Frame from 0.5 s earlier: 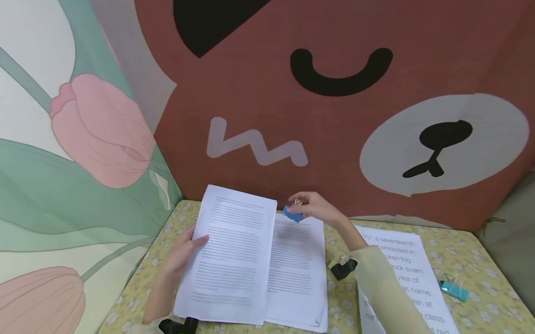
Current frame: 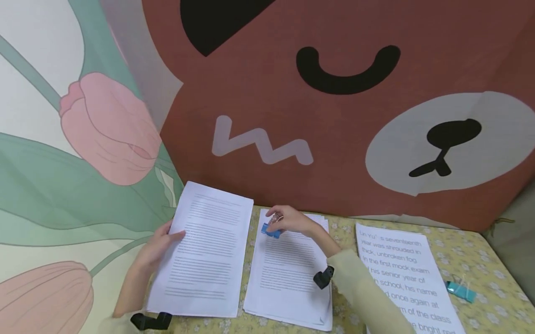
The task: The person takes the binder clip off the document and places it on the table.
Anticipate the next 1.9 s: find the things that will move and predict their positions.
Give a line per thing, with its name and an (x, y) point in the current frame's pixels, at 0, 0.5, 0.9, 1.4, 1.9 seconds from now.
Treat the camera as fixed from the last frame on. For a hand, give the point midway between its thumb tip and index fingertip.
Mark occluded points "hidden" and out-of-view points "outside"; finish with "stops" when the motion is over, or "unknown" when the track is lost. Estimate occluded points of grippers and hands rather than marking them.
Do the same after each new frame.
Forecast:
blue binder clip: (271, 230) (255, 242) (246, 251) (243, 256) hidden
small-print paper document: (203, 250) (191, 249) (194, 249) (196, 251) hidden
left hand: (187, 227) (176, 225) stops
right hand: (269, 224) (251, 236) (244, 246) (239, 252) unknown

